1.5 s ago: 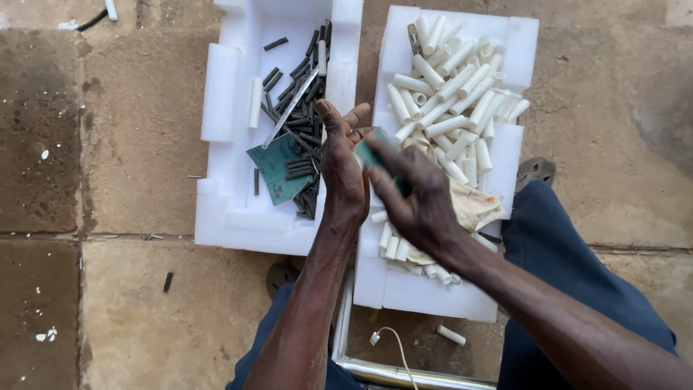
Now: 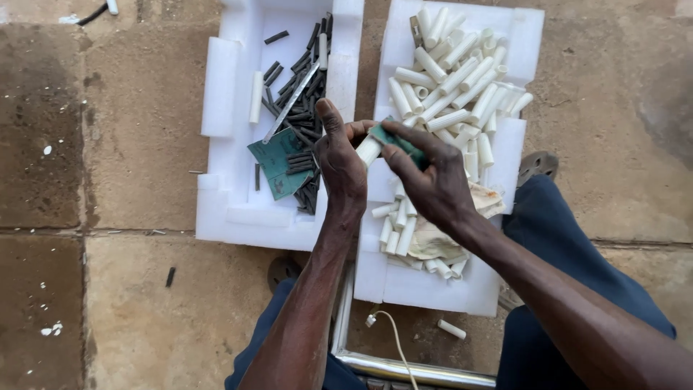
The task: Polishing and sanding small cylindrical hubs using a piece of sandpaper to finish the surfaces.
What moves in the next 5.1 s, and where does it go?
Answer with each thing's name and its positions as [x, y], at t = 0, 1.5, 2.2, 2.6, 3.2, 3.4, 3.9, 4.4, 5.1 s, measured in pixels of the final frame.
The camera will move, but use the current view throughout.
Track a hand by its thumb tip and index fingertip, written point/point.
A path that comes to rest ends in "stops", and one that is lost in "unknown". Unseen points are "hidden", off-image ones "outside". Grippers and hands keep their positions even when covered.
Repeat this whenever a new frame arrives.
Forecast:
folded green sandpaper: [398, 145] [379, 158] [390, 148] [390, 148] [386, 143] [375, 159] [389, 145] [363, 166] [369, 157]
white cylindrical hub: [368, 151] [353, 159] [361, 157] [366, 156] [361, 151] [362, 150] [366, 146] [370, 142] [351, 163]
left hand: [321, 103]/[385, 127] [312, 124]/[370, 130] [349, 120]/[392, 146] [338, 116]/[378, 132] [330, 124]/[368, 134] [336, 130]/[378, 136] [355, 122]/[390, 138] [315, 123]/[359, 123] [323, 125]/[374, 127]
right hand: [384, 148]/[379, 121] [369, 168]/[368, 132] [382, 150]/[376, 120] [378, 155]/[376, 124] [383, 155]/[381, 120] [362, 168]/[359, 129] [372, 153]/[376, 123] [365, 185]/[357, 154] [364, 177]/[363, 143]

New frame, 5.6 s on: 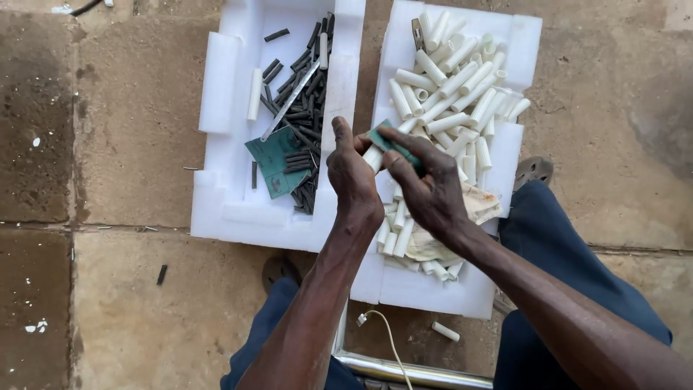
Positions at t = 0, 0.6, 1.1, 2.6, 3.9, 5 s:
folded green sandpaper: [393, 146] [393, 146] [384, 154] [383, 152] [410, 167] [424, 148]
white cylindrical hub: [372, 158] [363, 155] [361, 161] [360, 157] hidden [389, 148]
left hand: [338, 119]/[376, 140] [328, 123]/[375, 128] [332, 123]/[374, 132] [332, 117]/[376, 129] [371, 123]/[404, 136] [373, 125]/[391, 119]
right hand: [387, 150]/[380, 124] [388, 156]/[388, 124] [377, 160]/[372, 130] [373, 163]/[370, 132] [402, 177]/[398, 143] [416, 151]/[409, 129]

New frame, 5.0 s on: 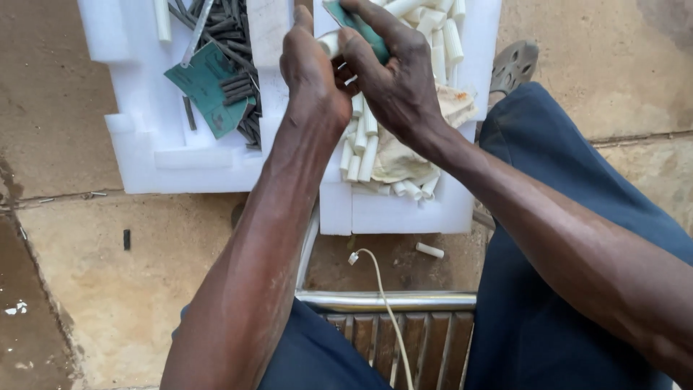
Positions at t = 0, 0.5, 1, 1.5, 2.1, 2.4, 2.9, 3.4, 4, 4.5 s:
folded green sandpaper: [361, 27] [344, 39] [361, 32] [364, 22] [355, 38] [357, 37] [345, 53] [358, 30] [340, 52] [347, 31]
white cylindrical hub: [329, 44] [330, 45] [331, 45] [346, 55] [337, 54] [332, 53] [322, 55] [333, 53] [318, 59] [319, 51]
left hand: [298, 11]/[326, 4] outside/[323, 29] [291, 16]/[337, 23] [333, 17]/[357, 25] [325, 29]/[357, 49] [324, 22]/[345, 20] [326, 25]/[338, 32] [319, 16]/[347, 18] [312, 24]/[336, 18] [306, 30]/[335, 25]
right hand: [348, 31]/[338, 1] [334, 48]/[328, 9] [351, 39]/outside [353, 32]/outside [343, 49]/[338, 19] [345, 46]/[341, 6] [336, 71]/[340, 20] [350, 42]/outside [331, 65]/[327, 21] [342, 46]/outside

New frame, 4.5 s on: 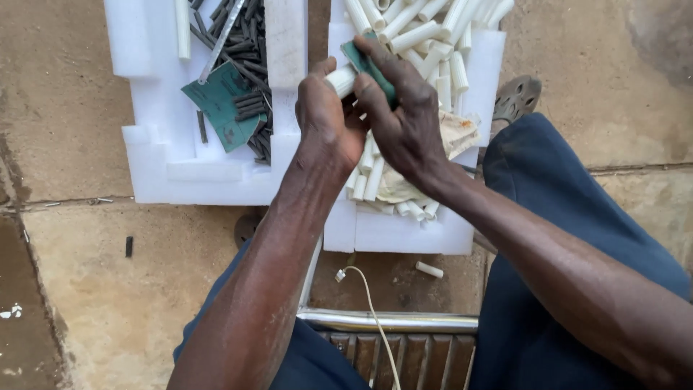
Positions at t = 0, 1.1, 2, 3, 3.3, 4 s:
folded green sandpaper: [369, 67] [398, 13] [413, 8] [380, 58] [362, 66] [385, 45]
white cylindrical hub: [340, 81] [260, 100] stops
white cylindrical hub: [358, 186] [358, 186] [361, 173] [373, 63] [377, 61] [386, 55]
left hand: [329, 62]/[356, 58] [344, 114]/[356, 110] [349, 193]/[354, 185] [366, 75]/[387, 61] [359, 79]/[374, 69] [366, 69]/[392, 50]
right hand: [364, 80]/[362, 36] [412, 27]/[397, 4] [419, 18]/outside [383, 77]/[376, 24] [375, 95]/[365, 43] [389, 75]/[389, 19]

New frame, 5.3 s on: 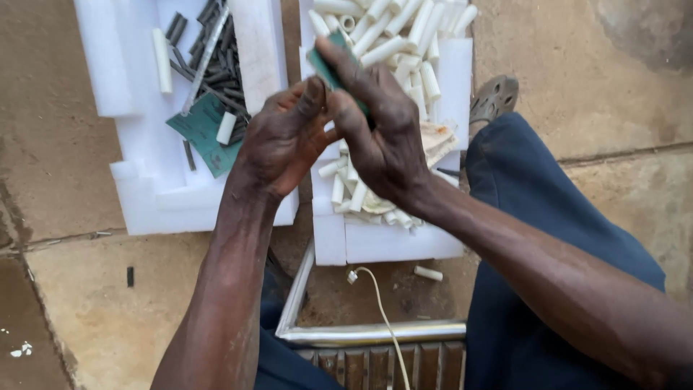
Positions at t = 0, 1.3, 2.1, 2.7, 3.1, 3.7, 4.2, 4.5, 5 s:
folded green sandpaper: [331, 67] [349, 72] [321, 88] [346, 59] [346, 76] [328, 87] [343, 64] [349, 54] [333, 83]
left hand: [315, 84]/[349, 78] [321, 71]/[347, 84] [314, 75]/[335, 68] [354, 104]/[364, 81] [326, 80]/[350, 82] [315, 80]/[334, 69] [321, 72]/[344, 59] [355, 92]/[364, 84] [320, 78]/[340, 76]
right hand: [339, 99]/[331, 45] [345, 86]/[343, 33] [321, 109]/[321, 51] [351, 78]/[339, 54] [344, 88]/[334, 45] [328, 107]/[324, 51] [346, 84]/[340, 34] [357, 73]/[342, 47] [335, 98]/[321, 55]

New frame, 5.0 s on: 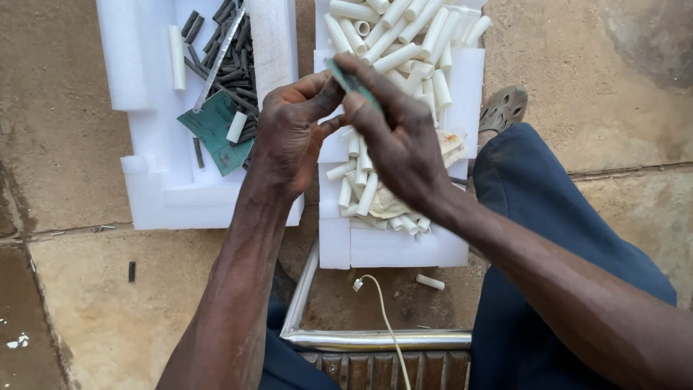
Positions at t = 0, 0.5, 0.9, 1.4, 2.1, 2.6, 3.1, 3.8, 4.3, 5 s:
folded green sandpaper: [351, 85] [349, 71] [349, 82] [349, 86] [372, 62] [352, 94] [344, 105] [371, 76] [375, 61] [368, 68]
white cylindrical hub: hidden [341, 87] [338, 90] [350, 88] [367, 84] hidden hidden [346, 74] [346, 70] [377, 108]
left hand: [339, 79]/[358, 79] [346, 93]/[359, 60] [337, 93]/[353, 68] [340, 85]/[362, 66] [379, 97]/[384, 90] [337, 83]/[360, 79] [339, 104]/[357, 91] [338, 83]/[357, 82] [337, 75]/[361, 64] [389, 124]/[390, 88]
right hand: [353, 99]/[340, 57] [365, 91]/[353, 45] [371, 97]/[350, 60] [351, 111]/[350, 49] [378, 80]/[367, 54] [352, 113]/[343, 60] [355, 126]/[336, 75] [367, 95]/[377, 39] [371, 83]/[383, 21] [371, 84]/[362, 66]

